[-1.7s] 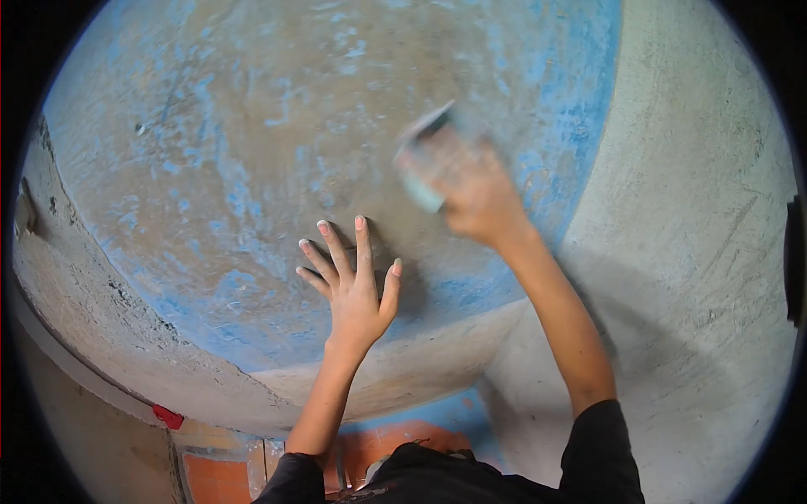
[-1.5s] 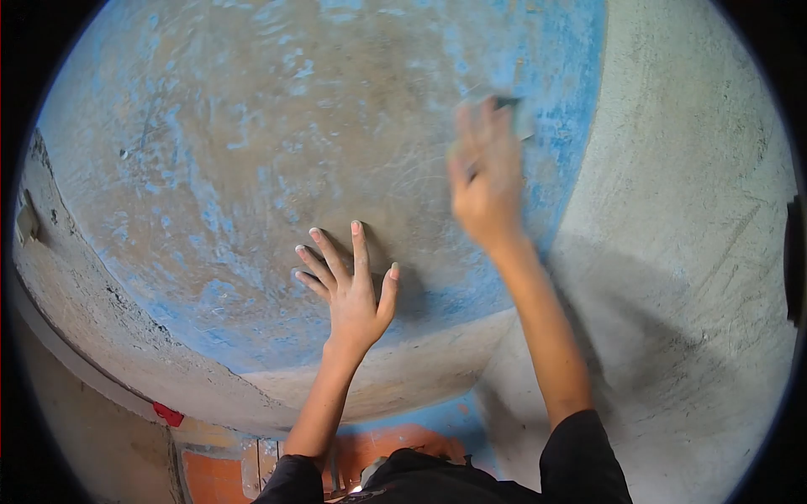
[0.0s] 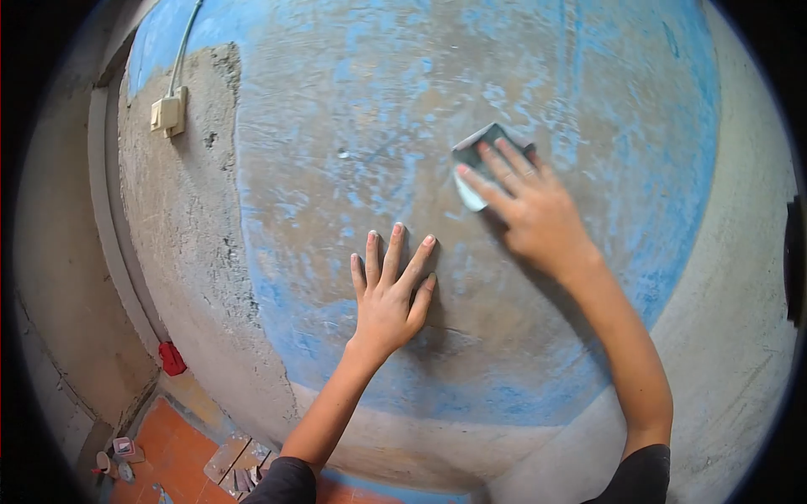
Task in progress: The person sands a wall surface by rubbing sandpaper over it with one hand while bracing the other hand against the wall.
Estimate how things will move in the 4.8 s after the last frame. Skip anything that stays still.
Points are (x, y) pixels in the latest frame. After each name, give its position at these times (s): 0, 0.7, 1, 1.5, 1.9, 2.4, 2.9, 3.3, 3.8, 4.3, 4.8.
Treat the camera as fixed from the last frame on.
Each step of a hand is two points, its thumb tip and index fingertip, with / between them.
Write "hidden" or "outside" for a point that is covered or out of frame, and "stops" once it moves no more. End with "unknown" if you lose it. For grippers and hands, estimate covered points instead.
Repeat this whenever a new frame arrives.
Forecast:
folded gray-blue sandpaper: (489, 164) (335, 114) (292, 147) (304, 242) (354, 242) (558, 194) (574, 288) (647, 245) (578, 298) (518, 273) (346, 193)
right hand: (500, 189)/(480, 150) (342, 160)/(303, 129) (303, 177)/(270, 151) (319, 259)/(284, 224) (365, 267)/(335, 228) (520, 234)/(515, 188) (568, 310)/(573, 271) (622, 260)/(638, 224) (568, 323)/(569, 290) (481, 301)/(482, 262) (332, 241)/(309, 198)

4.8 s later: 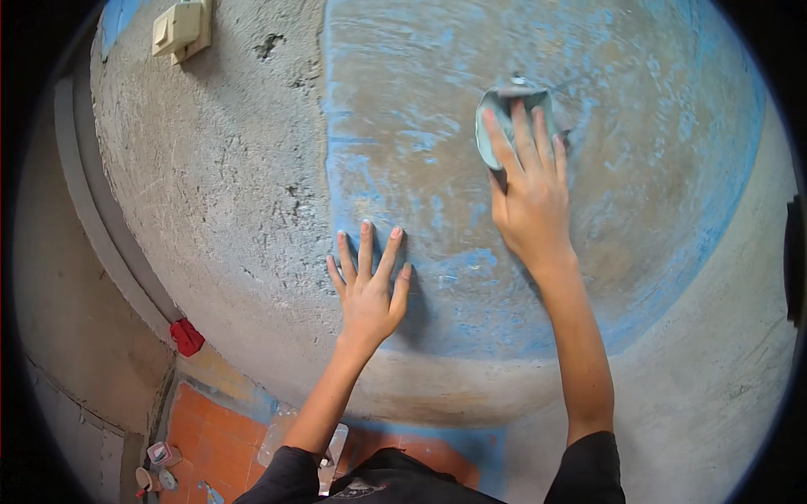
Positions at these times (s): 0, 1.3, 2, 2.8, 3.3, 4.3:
folded gray-blue sandpaper: (520, 127) (558, 238) (589, 284) (650, 289) (618, 306) (550, 261)
right hand: (484, 183)/(471, 126) (513, 262)/(520, 221) (585, 298)/(595, 266) (636, 305)/(649, 281) (602, 328)/(611, 300) (499, 286)/(511, 250)

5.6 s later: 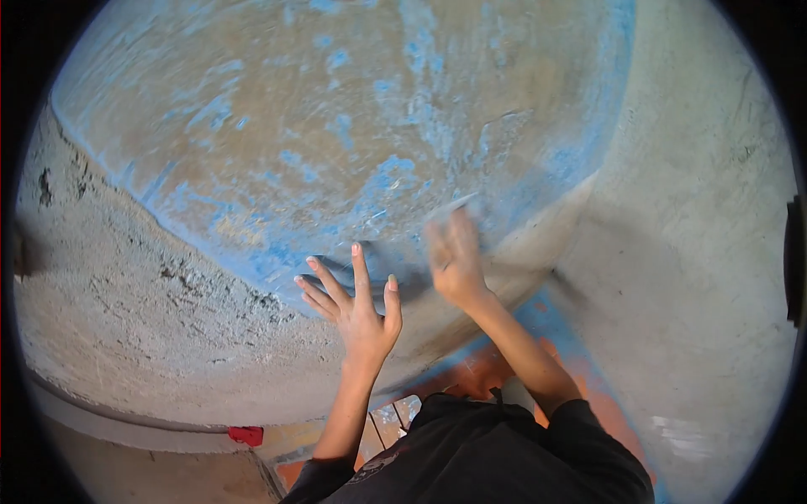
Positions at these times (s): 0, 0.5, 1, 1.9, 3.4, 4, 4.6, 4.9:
folded gray-blue sandpaper: (451, 222) (533, 184) (591, 124) (597, 151) (392, 285) (449, 266) (533, 212) (546, 183)
left hand: (390, 283)/(358, 248) (448, 240)/(425, 201) (531, 184)/(515, 146) (539, 192)/(532, 158) (363, 320)/(345, 291) (406, 304)/(392, 270) (445, 270)/(437, 233) (501, 230)/(494, 192)
right hand: (435, 251)/(433, 218) (502, 202)/(518, 173) (571, 143)/(583, 113) (570, 167)/(584, 142) (397, 289)/(386, 265) (432, 285)/(435, 262) (500, 226)/(515, 203) (522, 205)/(528, 180)

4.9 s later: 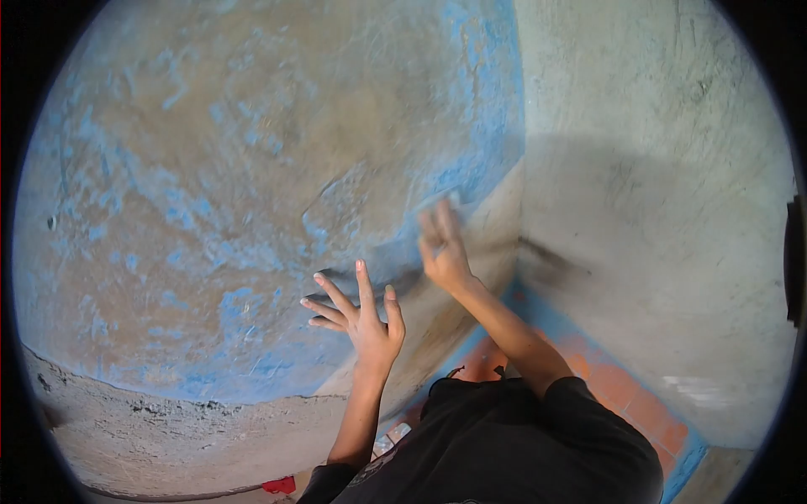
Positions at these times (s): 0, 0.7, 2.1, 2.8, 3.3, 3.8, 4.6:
folded gray-blue sandpaper: (439, 214) (479, 48) (144, 179) (112, 352) (114, 271) (242, 50) outside
left hand: (388, 293)/(362, 261) (435, 186)/(405, 154) (221, 378)/(184, 363) (205, 373)/(159, 363) (223, 336)/(167, 320) (321, 189)/(265, 150) (283, 60)/(260, 11)
right hand: (419, 247)/(414, 220) (456, 84)/(451, 42) (191, 246)/(125, 241) (142, 361)/(116, 374) (153, 288)/(115, 308) (281, 58)/(212, 52) outside

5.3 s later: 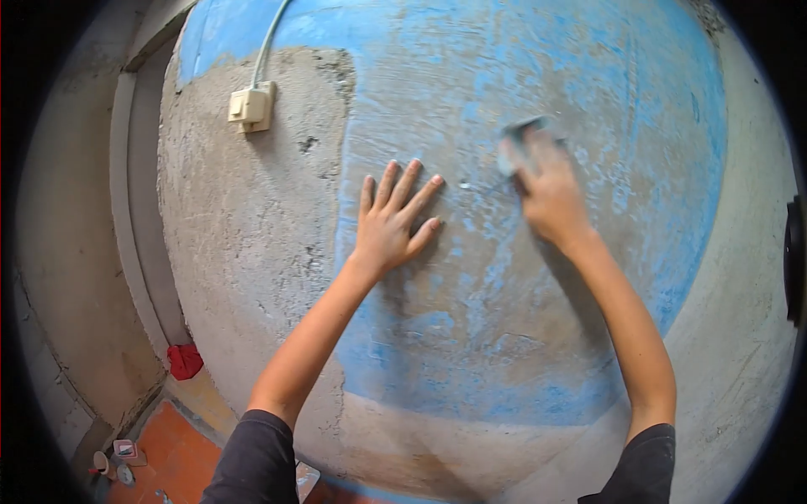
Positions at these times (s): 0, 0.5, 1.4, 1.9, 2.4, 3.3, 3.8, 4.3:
folded gray-blue sandpaper: (527, 147) (424, 101) (521, 145) (624, 197) (688, 239) (673, 300) (646, 339) (667, 313)
left hand: (434, 219)/(435, 179) (405, 226)/(389, 183) (426, 249)/(401, 208) (580, 281)/(577, 236) (602, 336)/(602, 300) (593, 344)/(594, 312) (593, 345)/(593, 312) unknown
right hand: (528, 179)/(505, 143) (423, 137)/(391, 109) (522, 172)/(503, 141) (616, 228)/(608, 200) (668, 246)/(683, 222) (657, 307)/(673, 290) (629, 343)/(649, 324) (652, 318)/(672, 299)

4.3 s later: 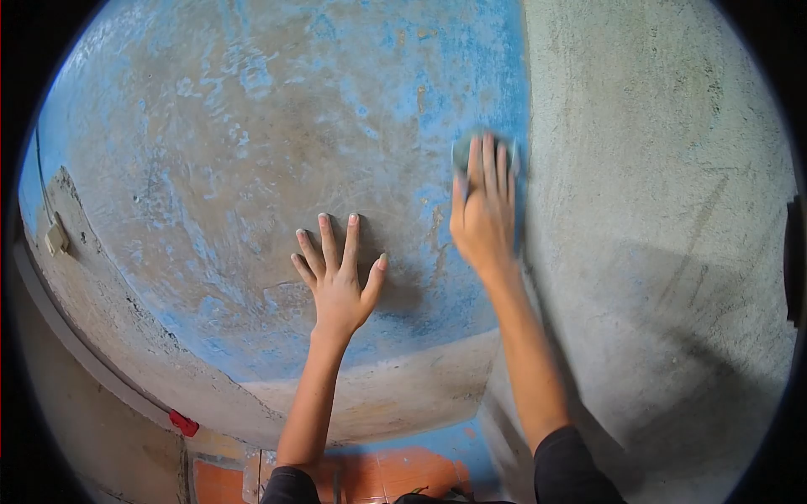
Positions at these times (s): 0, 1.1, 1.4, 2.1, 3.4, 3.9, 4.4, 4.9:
folded gray-blue sandpaper: (484, 164) (415, 146) (352, 204) (140, 282) (277, 277) (337, 225) (418, 230) (431, 279)
right hand: (458, 182)/(481, 139) (393, 178)/(386, 132) (338, 246)/(313, 204) (150, 294)/(130, 278) (269, 307)/(249, 276) (328, 271)/(303, 231) (419, 252)/(407, 218) (419, 298)/(421, 259)

